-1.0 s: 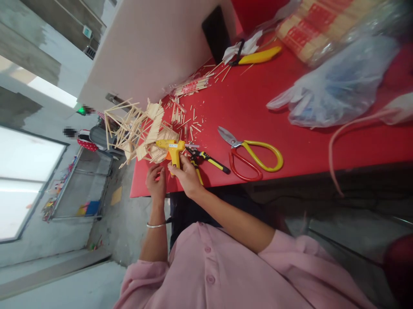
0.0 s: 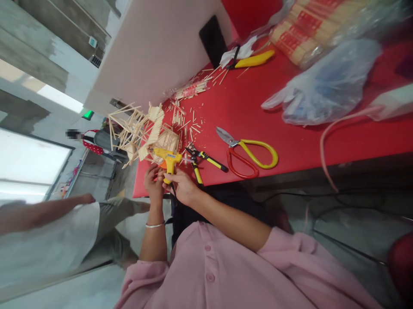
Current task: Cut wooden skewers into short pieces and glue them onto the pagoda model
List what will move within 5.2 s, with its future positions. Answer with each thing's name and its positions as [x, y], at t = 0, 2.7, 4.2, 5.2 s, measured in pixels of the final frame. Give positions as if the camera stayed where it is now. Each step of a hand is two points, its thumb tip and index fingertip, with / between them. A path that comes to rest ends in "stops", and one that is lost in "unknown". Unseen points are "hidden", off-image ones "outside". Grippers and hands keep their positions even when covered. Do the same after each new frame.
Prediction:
yellow hot glue gun: [169, 160] [163, 135] [201, 151] [163, 158]
black and yellow cutting pliers: [199, 160] [199, 160] [211, 156] [195, 151]
left hand: [162, 171]/[162, 169] [152, 166]/[153, 165] [216, 170]/[217, 165] [153, 159]/[155, 159]
right hand: [163, 175]/[165, 170] [160, 143]/[172, 148] [190, 172]/[215, 166] [158, 172]/[173, 170]

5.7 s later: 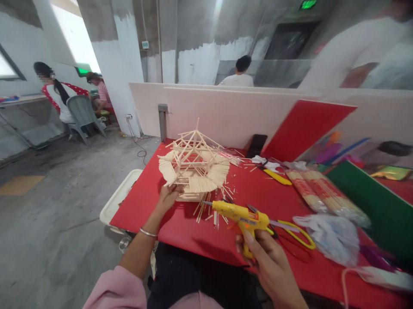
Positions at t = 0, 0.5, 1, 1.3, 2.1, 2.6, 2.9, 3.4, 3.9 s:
yellow hot glue gun: [245, 219] [257, 220] [254, 180] [232, 163] [243, 158] [245, 151] [241, 152] [237, 152] [241, 150]
wooden skewer pagoda model: [194, 166] [196, 156] [199, 148] [201, 147] [202, 148] [201, 150] stops
left hand: [184, 187]/[184, 188] [186, 168]/[185, 176] [190, 155]/[188, 164] [195, 154]/[191, 165] [201, 158]/[197, 168] [203, 162]/[198, 171] stops
right hand: [245, 234]/[241, 236] [258, 235]/[250, 234] [251, 192]/[244, 191] [231, 171]/[226, 168] [240, 168]/[237, 169] [244, 159]/[244, 152] [241, 160]/[241, 154] [239, 160]/[239, 150] [241, 159]/[242, 150]

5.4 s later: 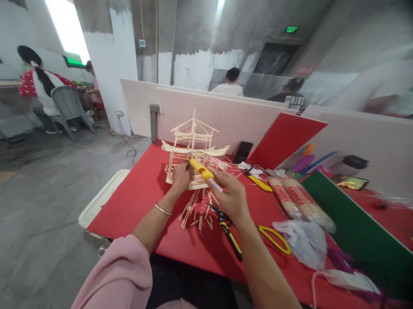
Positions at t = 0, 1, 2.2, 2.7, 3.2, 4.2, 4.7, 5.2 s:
yellow hot glue gun: [203, 171] [209, 178] [240, 212] [237, 222] [233, 257] [196, 242] [208, 217] [211, 186]
wooden skewer pagoda model: [192, 151] [192, 153] [183, 154] [170, 161] [178, 169] hidden hidden hidden
left hand: [194, 165]/[194, 170] [197, 164]/[195, 172] [177, 168]/[176, 177] [183, 178]/[184, 184] [197, 192]/[202, 194] unknown
right hand: [209, 180]/[208, 168] [217, 189]/[216, 176] [239, 223]/[236, 218] [237, 236]/[234, 228] [234, 275]/[231, 250] [196, 256]/[197, 234] [209, 233]/[211, 211] [209, 197]/[209, 188]

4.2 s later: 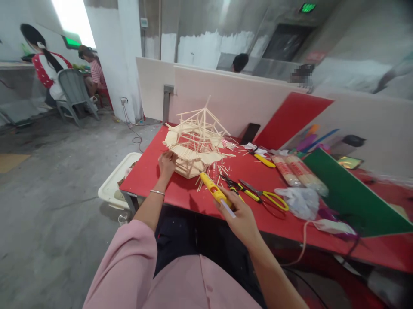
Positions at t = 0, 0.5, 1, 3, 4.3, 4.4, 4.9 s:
yellow hot glue gun: [216, 192] [227, 170] [229, 148] [207, 143] [216, 126] [222, 125] [219, 124]
right hand: [216, 200]/[216, 187] [229, 180]/[230, 166] [229, 155]/[226, 152] [210, 150]/[209, 139] [219, 136]/[216, 134] [221, 133]/[218, 132] [219, 133]/[217, 128]

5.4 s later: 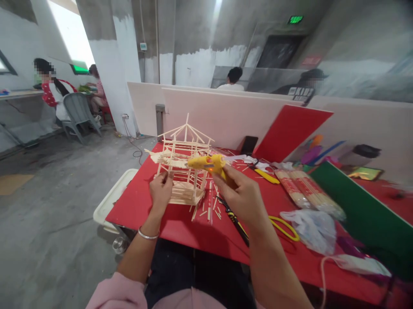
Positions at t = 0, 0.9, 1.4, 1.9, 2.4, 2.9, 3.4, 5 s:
yellow hot glue gun: [210, 164] [235, 193] [264, 213] [301, 237] [272, 216] [266, 201] [261, 192] [259, 192]
wooden skewer pagoda model: [184, 163] [167, 168] [168, 166] [168, 165] [168, 165] [168, 165] [168, 165] hidden
black and yellow cutting pliers: [234, 217] [234, 217] [234, 217] [234, 217] [235, 212] [228, 212] [221, 212] [223, 212]
left hand: [172, 172]/[172, 183] [147, 180]/[148, 181] unknown
right hand: [215, 176]/[214, 167] [236, 206]/[235, 199] [269, 224]/[264, 224] [323, 254]/[298, 251] [271, 223]/[270, 224] [265, 208]/[264, 209] [261, 197]/[262, 199] [217, 216]/[214, 210]

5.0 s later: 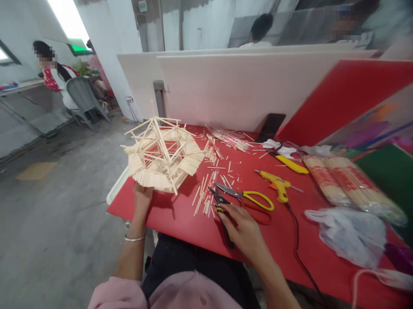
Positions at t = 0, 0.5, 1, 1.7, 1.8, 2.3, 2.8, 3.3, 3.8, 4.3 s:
short wooden skewer piece: hidden hidden hidden [199, 196] [197, 205] [210, 236] [180, 220] [172, 200] [172, 197] [174, 195]
right hand: [222, 214]/[219, 206] [223, 221]/[222, 209] [224, 221]/[224, 205] [225, 217]/[228, 206] [226, 217]/[227, 207] [217, 227]/[214, 240] [183, 242]/[184, 255] [173, 213]/[172, 223] [174, 209]/[173, 220] [176, 208]/[174, 219]

